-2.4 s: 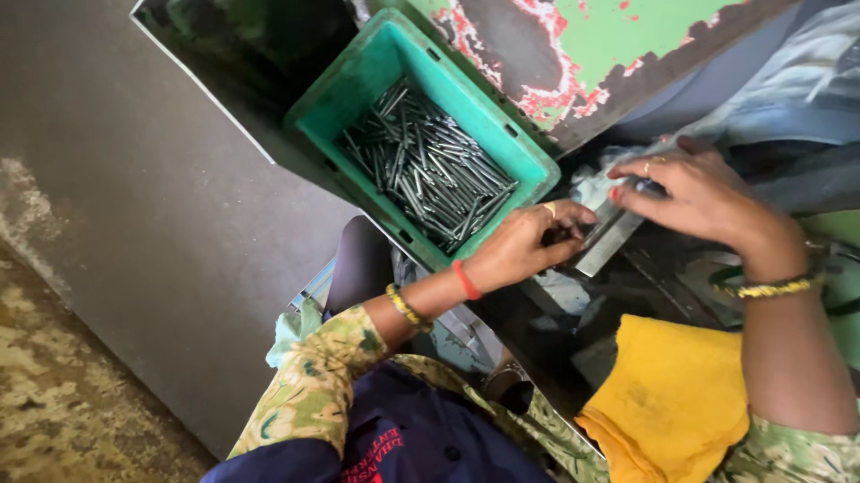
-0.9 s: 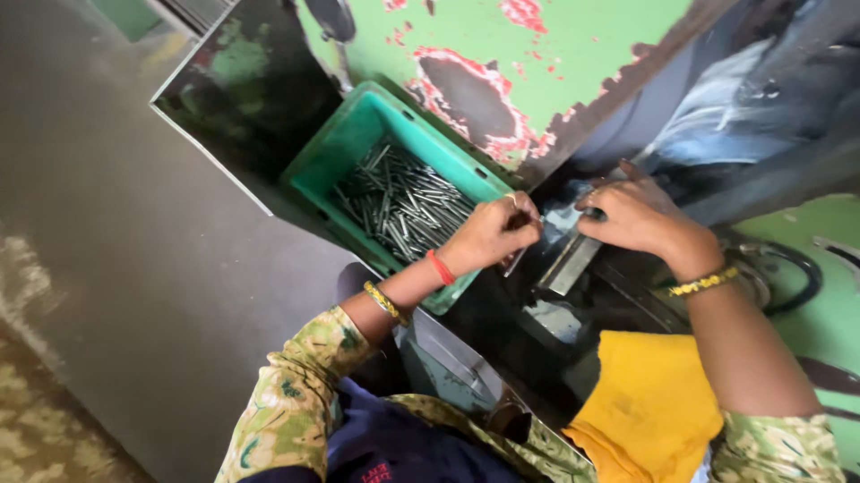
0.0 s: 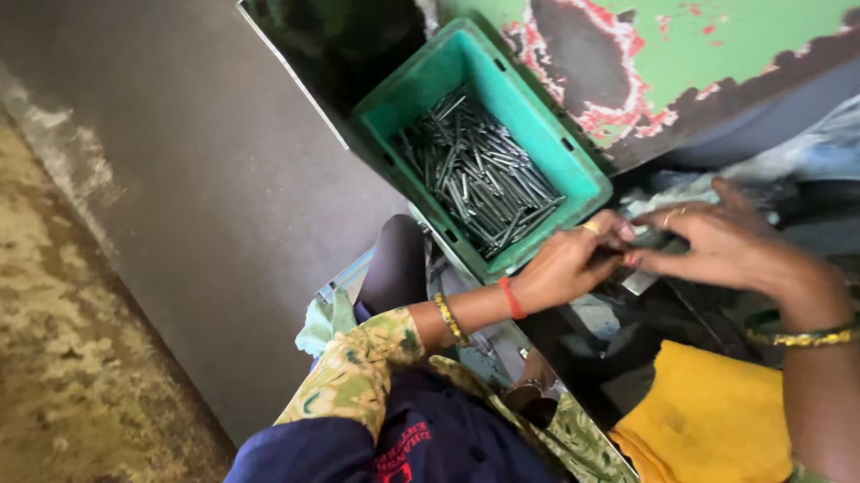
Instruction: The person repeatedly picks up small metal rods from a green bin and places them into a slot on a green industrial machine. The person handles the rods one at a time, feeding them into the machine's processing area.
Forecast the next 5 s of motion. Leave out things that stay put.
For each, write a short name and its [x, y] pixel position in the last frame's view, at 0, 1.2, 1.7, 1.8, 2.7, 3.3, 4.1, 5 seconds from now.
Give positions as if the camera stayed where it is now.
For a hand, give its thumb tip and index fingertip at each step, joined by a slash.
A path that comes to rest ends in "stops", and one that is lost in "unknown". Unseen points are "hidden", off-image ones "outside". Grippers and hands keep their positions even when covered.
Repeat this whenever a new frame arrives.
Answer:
left hand: [619, 261]/[627, 234] [571, 206]/[574, 191] [646, 253]/[650, 232] [637, 256]/[647, 231] [510, 207]/[519, 200] [528, 213]/[525, 200] [618, 279]/[623, 261] [571, 222]/[586, 206]
right hand: [639, 261]/[647, 224] [667, 232]/[663, 214] [677, 215]/[666, 208] [678, 212]/[663, 204] [653, 243]/[655, 219] [649, 235]/[653, 219] [663, 217]/[661, 215] [617, 261]/[628, 238]

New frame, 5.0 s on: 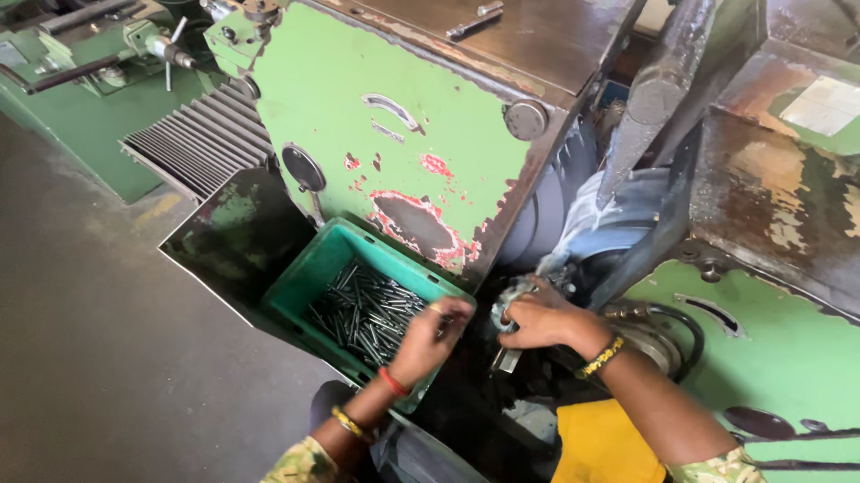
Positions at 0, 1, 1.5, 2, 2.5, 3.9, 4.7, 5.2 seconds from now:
left hand: [459, 324]/[464, 310] [415, 341]/[425, 332] [425, 323]/[432, 311] [474, 322]/[481, 320] [473, 312]/[475, 298] [391, 373]/[399, 359] [495, 334]/[487, 321] [500, 346]/[504, 335]
right hand: [503, 345]/[509, 326] [505, 317]/[511, 309] [501, 311]/[505, 305] [513, 304]/[508, 306] [521, 299]/[511, 300] [503, 334]/[509, 322] [513, 316]/[515, 311] [517, 312]/[516, 311]

